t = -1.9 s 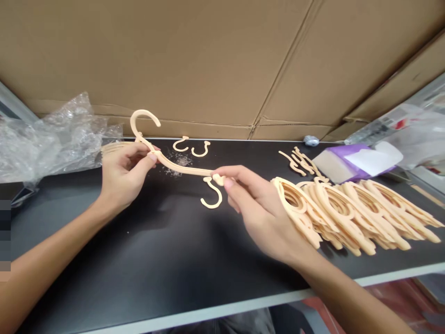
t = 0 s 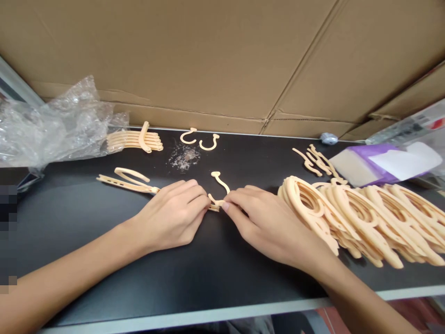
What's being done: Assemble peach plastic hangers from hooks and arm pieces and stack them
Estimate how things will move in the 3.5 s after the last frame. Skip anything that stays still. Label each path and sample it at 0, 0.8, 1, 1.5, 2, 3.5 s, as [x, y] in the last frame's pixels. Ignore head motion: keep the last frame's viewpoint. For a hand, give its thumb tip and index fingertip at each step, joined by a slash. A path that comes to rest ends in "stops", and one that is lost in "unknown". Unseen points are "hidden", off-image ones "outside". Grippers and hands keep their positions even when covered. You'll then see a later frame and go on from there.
peach hanger body with large hook: [154, 190] [156, 192] [158, 191] [155, 191] [161, 146] [93, 98]
peach hanger arm piece: [220, 204] [219, 211] [219, 211] [225, 198] [232, 184] [59, 214]
left hand: [206, 205]/[205, 210] [206, 207]/[207, 216] [207, 207]/[208, 216] [208, 207]/[209, 213] [199, 196]/[217, 190] [111, 102]/[138, 120]
right hand: [226, 203]/[227, 218] [229, 209]/[229, 225] [234, 212]/[232, 225] [238, 216]/[229, 222] [235, 189]/[230, 198] [190, 173]/[193, 182]

